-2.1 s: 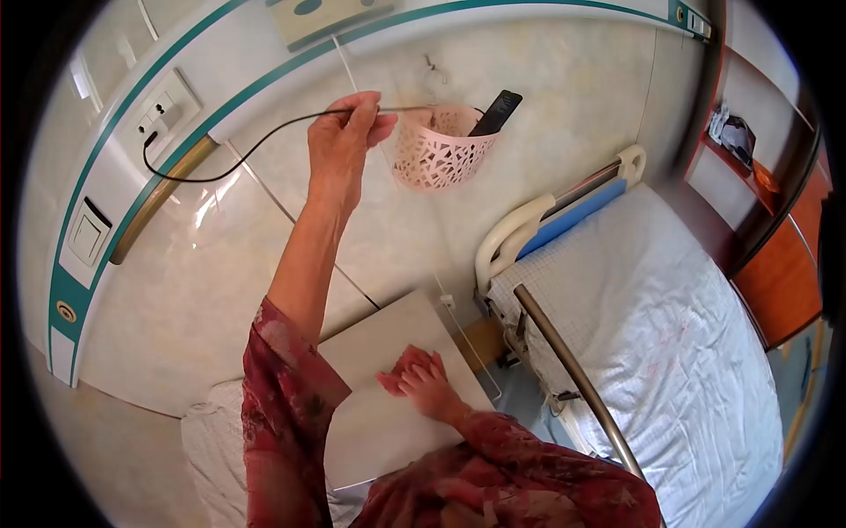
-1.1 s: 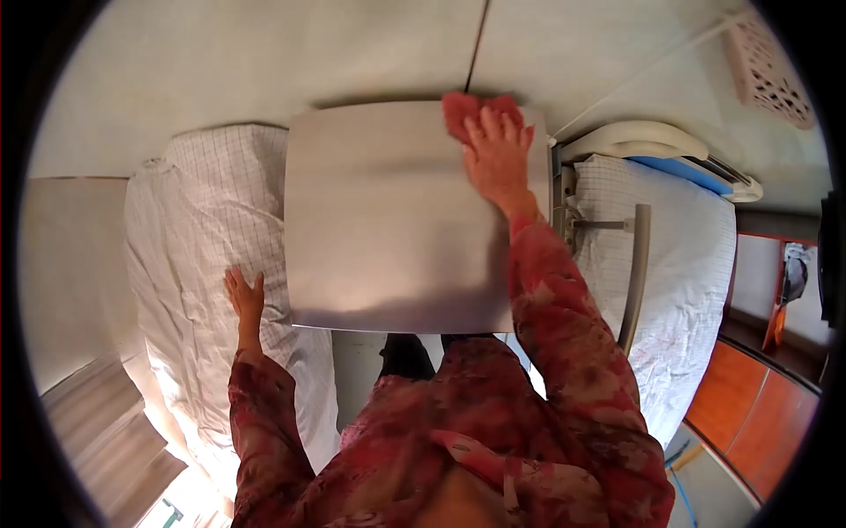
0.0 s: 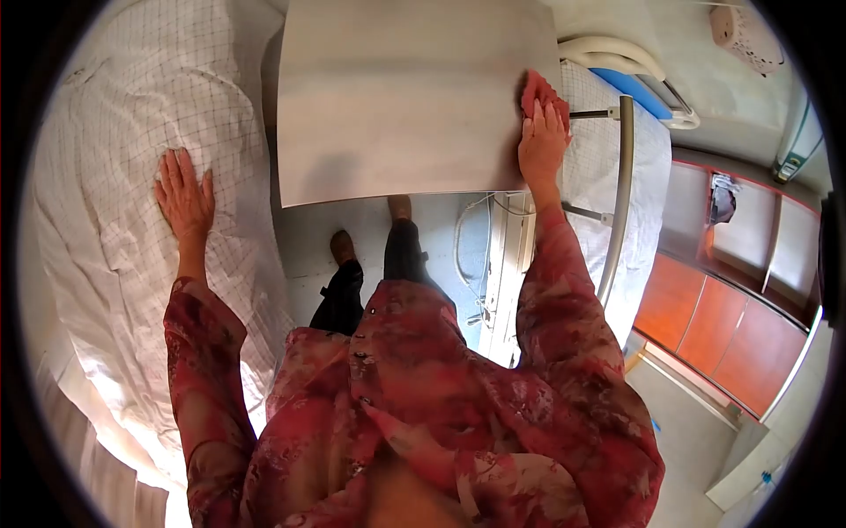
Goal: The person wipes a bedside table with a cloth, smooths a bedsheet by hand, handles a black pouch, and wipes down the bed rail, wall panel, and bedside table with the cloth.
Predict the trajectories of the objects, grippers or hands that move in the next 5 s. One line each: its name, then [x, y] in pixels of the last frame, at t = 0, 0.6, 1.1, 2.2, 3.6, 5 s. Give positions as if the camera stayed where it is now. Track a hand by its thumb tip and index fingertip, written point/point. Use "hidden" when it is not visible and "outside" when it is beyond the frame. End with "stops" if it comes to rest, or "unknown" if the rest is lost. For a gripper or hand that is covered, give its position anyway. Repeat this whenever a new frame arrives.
red cleaning cloth: [542, 99] [462, 111] [471, 99] [486, 116] [524, 187] [345, 91]
right hand: [522, 117]/[529, 102] [456, 140]/[455, 124] [469, 131]/[467, 109] [480, 147]/[478, 122] [533, 175]/[530, 171] [366, 108]/[368, 104]

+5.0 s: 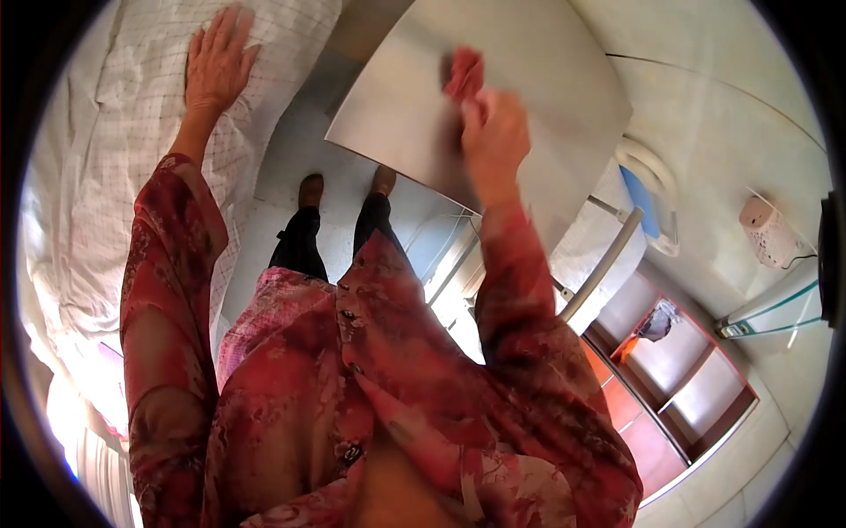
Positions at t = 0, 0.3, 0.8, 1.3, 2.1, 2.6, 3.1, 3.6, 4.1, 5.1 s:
red cleaning cloth: [465, 77] [486, 65] [504, 146] [447, 169] [623, 96] outside [429, 170] [556, 4] outside [536, 69]
right hand: [472, 105]/[476, 104] [487, 90]/[495, 87] [499, 169]/[509, 168] [450, 196]/[458, 188] [617, 100]/[625, 107] outside [452, 178]/[448, 161] [568, 15]/[563, 3] outside [542, 75]/[535, 61]

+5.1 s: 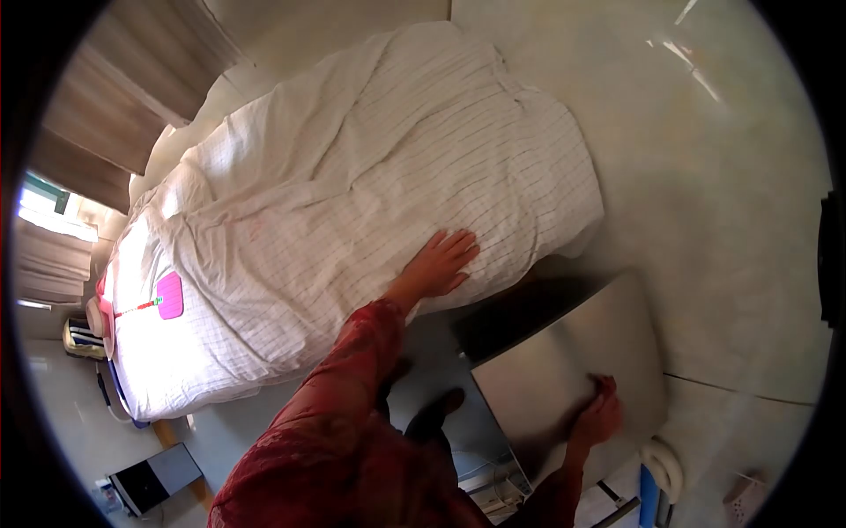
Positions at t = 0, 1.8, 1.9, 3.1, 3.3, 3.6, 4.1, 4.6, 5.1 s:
red cleaning cloth: [604, 387] hidden hidden [580, 289] stops
white checked bedsheet: [344, 218] hidden hidden [384, 135] [388, 154] [402, 155] [427, 150] [437, 159] [442, 145]

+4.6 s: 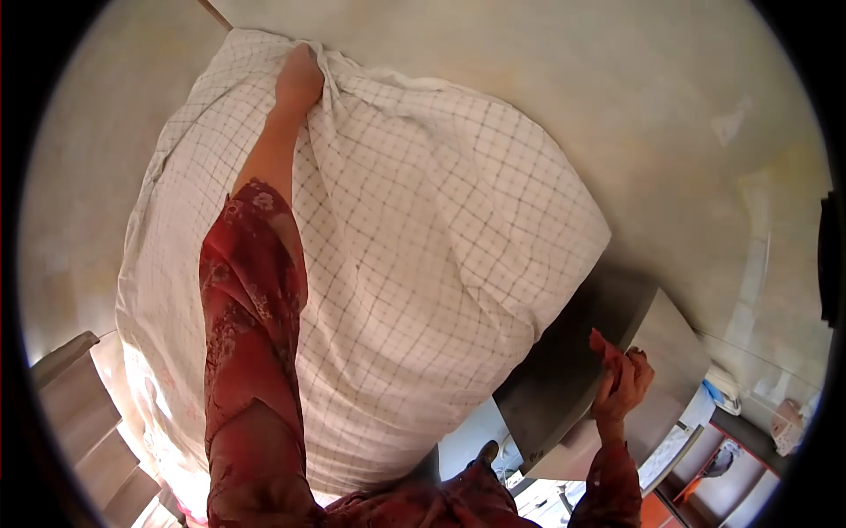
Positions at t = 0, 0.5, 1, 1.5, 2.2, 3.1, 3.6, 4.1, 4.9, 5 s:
red cleaning cloth: [608, 351] [607, 353] [604, 353] [615, 357] [656, 273] [554, 440] [553, 444] [554, 445] [558, 456] [561, 457]
white checked bedsheet: [350, 277] [347, 290] [301, 278] [290, 310] [290, 310] [290, 310] [290, 310] [282, 459] outside outside
left hand: [314, 53]/[307, 43] [406, 108]/[416, 97] [472, 153]/[465, 128] [565, 267]/[575, 233] [548, 350]/[555, 332] [496, 463]/[496, 453] [449, 471]/[432, 471] outside [308, 524]/[291, 523] [317, 497]/[293, 496]
right hand: [614, 371]/[621, 356] [615, 369]/[620, 355] [610, 369]/[618, 355] [622, 366]/[630, 356] [654, 291]/[663, 286] [568, 444]/[568, 437] [569, 447]/[569, 442] [569, 450]/[572, 441] [575, 456]/[577, 453] [578, 456]/[578, 455]

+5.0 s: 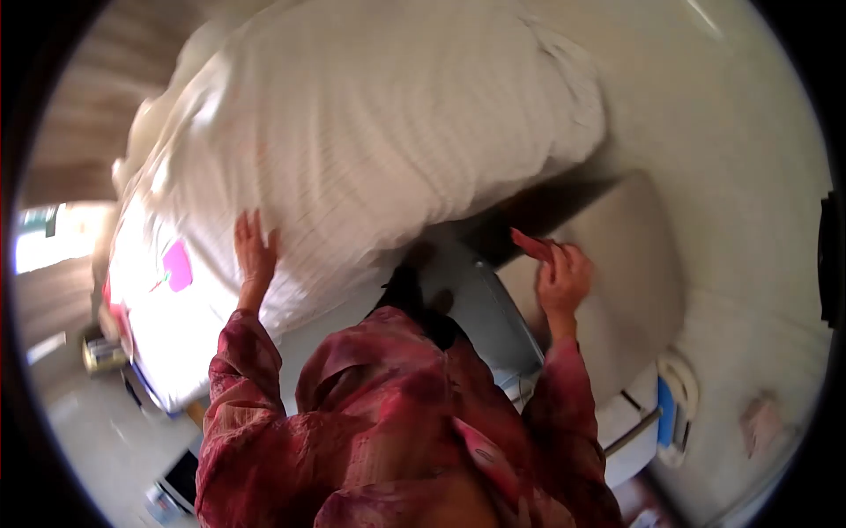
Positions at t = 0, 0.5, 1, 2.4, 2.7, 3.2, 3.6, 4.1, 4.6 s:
red cleaning cloth: [535, 247] [605, 314] [613, 358] [584, 314] [562, 310] [605, 404] [680, 331] [628, 301] [653, 221]
left hand: [273, 235]/[256, 214] [569, 189]/[590, 166] [600, 375]/[624, 363] [560, 308]/[580, 323] [532, 307]/[550, 324] [585, 410]/[594, 418] [666, 340]/[670, 337] [609, 300]/[623, 306] [644, 224]/[651, 228]
right hand: [550, 261]/[553, 245] [601, 324]/[612, 315] [609, 376]/[626, 383] [392, 342]/[394, 341] [391, 339]/[392, 336] [363, 320]/[363, 318] [361, 317]/[360, 314] [363, 315]/[363, 313] [370, 315]/[372, 312]

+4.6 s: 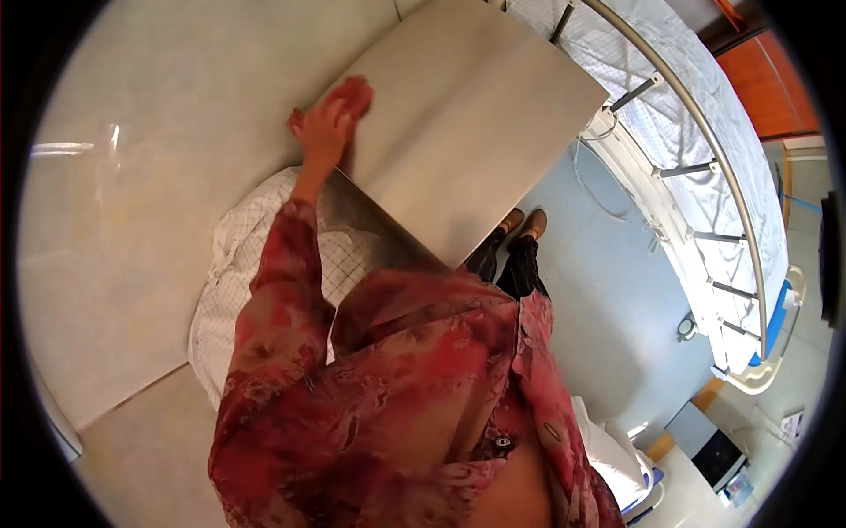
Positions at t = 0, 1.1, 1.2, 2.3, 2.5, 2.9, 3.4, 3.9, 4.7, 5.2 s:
red cleaning cloth: [338, 104] [378, 58] [395, 41] [458, 100] [458, 100] [458, 100] [458, 100] [458, 100] [470, 82] [604, 102]
left hand: [347, 114]/[349, 101] [388, 71]/[384, 53] [411, 50]/[406, 32] [405, 298]/[409, 274] [409, 318]/[429, 293] [388, 238]/[400, 241] [399, 291]/[400, 292] [347, 313]/[353, 316] [481, 104]/[478, 73] [605, 117]/[616, 106]

